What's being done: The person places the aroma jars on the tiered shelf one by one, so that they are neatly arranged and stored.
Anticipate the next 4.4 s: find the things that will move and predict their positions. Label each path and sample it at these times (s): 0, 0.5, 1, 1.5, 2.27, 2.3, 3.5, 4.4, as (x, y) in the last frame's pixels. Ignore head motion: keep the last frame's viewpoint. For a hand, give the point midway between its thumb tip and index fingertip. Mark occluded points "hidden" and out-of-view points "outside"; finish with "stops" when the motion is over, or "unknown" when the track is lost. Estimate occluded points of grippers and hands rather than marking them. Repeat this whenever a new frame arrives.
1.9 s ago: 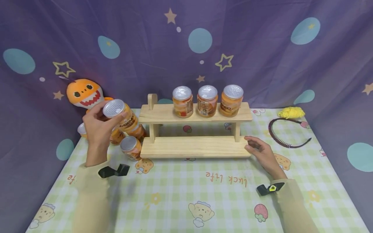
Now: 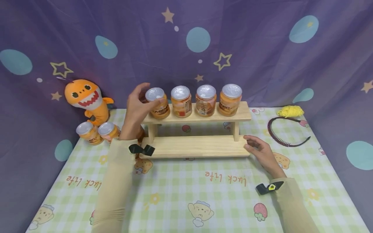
orange aroma jar with foil lid: (130, 148) (130, 148) (130, 148) (130, 148) (130, 148) (130, 148) (129, 142) (168, 131)
left hand: (152, 92) (123, 95) (110, 119) (119, 136) (126, 143) (126, 143) (124, 136) (167, 127)

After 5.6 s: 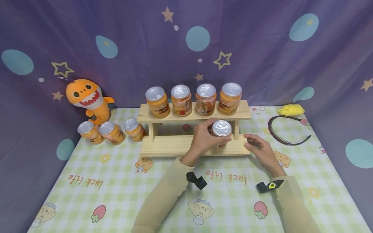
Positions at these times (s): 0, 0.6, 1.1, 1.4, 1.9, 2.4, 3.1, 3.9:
orange aroma jar with foil lid: (221, 133) (230, 135) stops
left hand: (222, 130) (231, 132) (227, 131) (209, 130) (169, 131) (120, 128) (73, 127) (84, 125)

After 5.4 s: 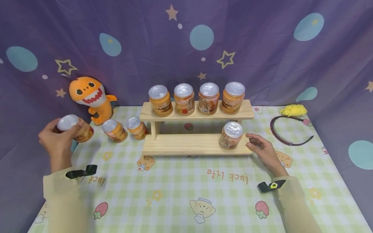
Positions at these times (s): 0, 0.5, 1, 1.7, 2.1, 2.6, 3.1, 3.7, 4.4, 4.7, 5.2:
orange aroma jar with foil lid: (76, 128) (79, 128) (93, 130) (134, 134) (166, 139) (195, 139) (204, 136) (208, 135) stops
left hand: (70, 120) (73, 120) (89, 124) (131, 129) (165, 134) (195, 135) (205, 131) (207, 130) (158, 122) (135, 121) (102, 118)

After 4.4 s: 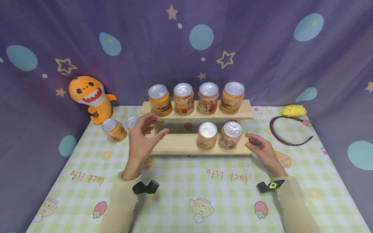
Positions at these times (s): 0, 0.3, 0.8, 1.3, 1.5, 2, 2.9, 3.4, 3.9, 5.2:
orange aroma jar with foil lid: (114, 130) (114, 130) (114, 130) (114, 130) (114, 130) (114, 130) (113, 130) (110, 132) (103, 133) (158, 131)
left hand: (157, 122) (134, 121) (101, 118) (88, 119) (86, 120) (95, 122) (109, 124) (104, 126) (99, 128) (155, 126)

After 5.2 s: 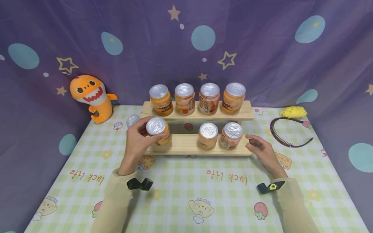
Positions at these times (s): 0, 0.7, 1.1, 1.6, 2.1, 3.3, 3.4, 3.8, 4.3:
orange aroma jar with foil lid: (159, 131) (183, 134) (186, 135) stops
left hand: (156, 126) (181, 130) (185, 131) (177, 128) (141, 117) (131, 121) (132, 121) (133, 122) (130, 122)

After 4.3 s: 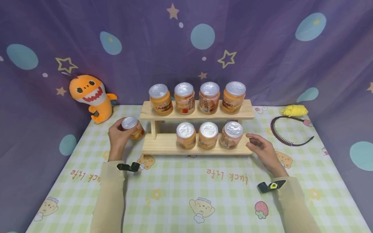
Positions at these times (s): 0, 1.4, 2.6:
orange aroma jar with foil lid: (133, 128) (142, 131) (160, 136)
left hand: (130, 122) (140, 125) (158, 131)

